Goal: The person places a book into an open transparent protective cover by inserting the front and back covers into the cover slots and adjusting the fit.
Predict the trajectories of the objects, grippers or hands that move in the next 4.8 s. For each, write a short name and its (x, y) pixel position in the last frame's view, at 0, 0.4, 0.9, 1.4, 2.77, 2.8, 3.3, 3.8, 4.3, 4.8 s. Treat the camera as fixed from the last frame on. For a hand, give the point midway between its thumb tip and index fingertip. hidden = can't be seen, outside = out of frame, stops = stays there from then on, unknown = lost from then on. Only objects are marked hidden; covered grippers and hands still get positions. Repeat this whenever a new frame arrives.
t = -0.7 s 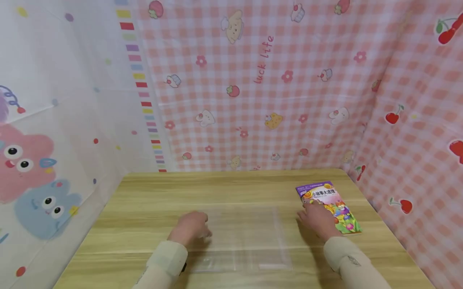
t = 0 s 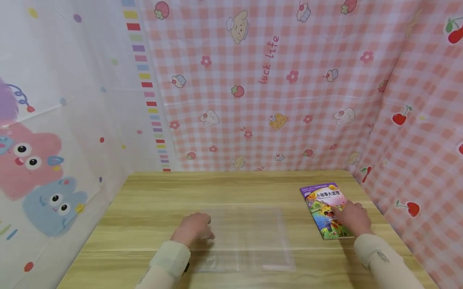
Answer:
colorful children's book: (328, 210) (327, 210) (327, 211) (329, 212) (324, 208) (323, 208) (316, 205) (304, 208) (279, 222) (269, 232)
right hand: (333, 206) (334, 207) (333, 208) (335, 208) (335, 196) (335, 196) (324, 194) (312, 198) (286, 208) (276, 215)

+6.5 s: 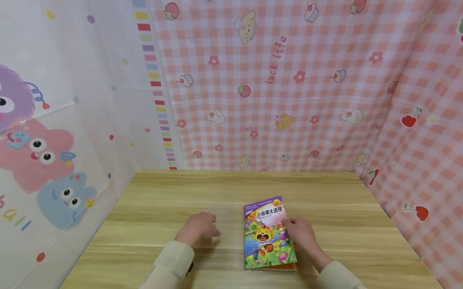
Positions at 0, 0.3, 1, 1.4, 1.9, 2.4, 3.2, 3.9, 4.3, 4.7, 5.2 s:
transparent plastic book cover: (234, 236) (234, 236) (234, 236) (234, 236) (234, 236) (234, 236) (234, 236) (226, 244) stops
left hand: (218, 224) (218, 224) (218, 223) (220, 223) (222, 221) (225, 217) (227, 217) (224, 219) unknown
right hand: (281, 218) (278, 219) (272, 207) (263, 201) (253, 203) (246, 206) (240, 214) (236, 220) (235, 222) (234, 225) (233, 225)

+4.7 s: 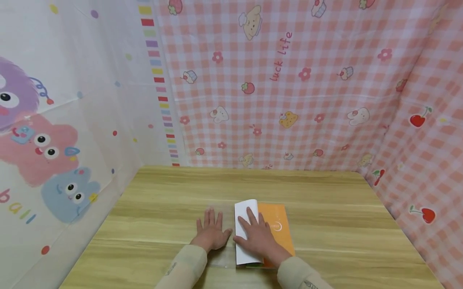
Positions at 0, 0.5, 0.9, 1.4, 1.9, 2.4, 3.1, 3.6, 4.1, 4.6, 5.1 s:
transparent plastic book cover: (228, 247) (228, 246) (227, 246) (225, 246) (222, 247) (222, 249) (219, 250) (217, 251) (213, 252) (210, 253) (209, 252)

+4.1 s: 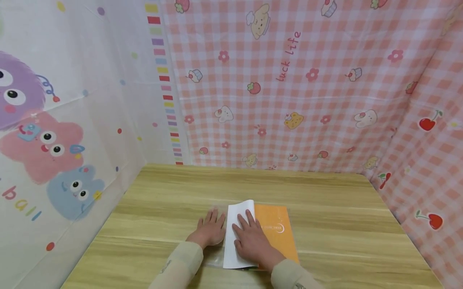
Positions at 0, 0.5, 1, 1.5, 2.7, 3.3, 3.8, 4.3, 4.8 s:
transparent plastic book cover: (217, 254) (215, 255) (212, 254) (212, 255) (209, 254) hidden hidden (205, 254) (205, 254)
right hand: (233, 228) (230, 226) (236, 228) (239, 229) (240, 241) unknown

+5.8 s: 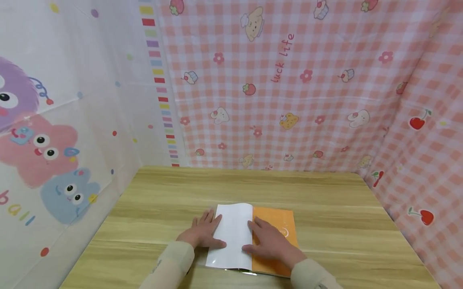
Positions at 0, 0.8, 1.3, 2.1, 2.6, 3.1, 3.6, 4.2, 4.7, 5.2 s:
colorful children's book: (253, 238) (252, 238) (252, 231) (249, 237) (247, 235) stops
right hand: (245, 231) (286, 215) (281, 208) (278, 216) (239, 232) (236, 240) (234, 240) (235, 243) (231, 244) (231, 245)

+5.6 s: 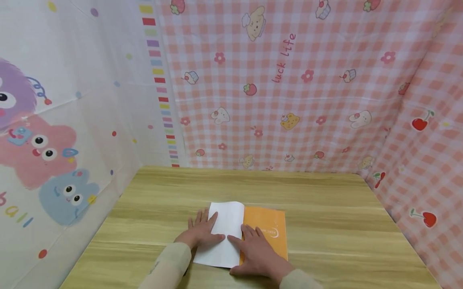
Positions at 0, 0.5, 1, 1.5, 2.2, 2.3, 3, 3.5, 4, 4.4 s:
colorful children's book: (242, 237) (240, 237) (241, 237) (239, 237) (240, 239) (240, 239) (240, 232) (230, 232) (223, 232) (235, 234)
transparent plastic book cover: hidden hidden hidden hidden hidden hidden (273, 266) (259, 250) (256, 250) (267, 222)
left hand: (220, 220) (219, 220) (218, 218) (220, 219) (220, 222) (220, 222) (220, 220) (218, 220) (213, 200) (215, 205)
right hand: (228, 248) (227, 248) (228, 246) (225, 249) (272, 223) (278, 220) (255, 212) (236, 204) (237, 203) (233, 212)

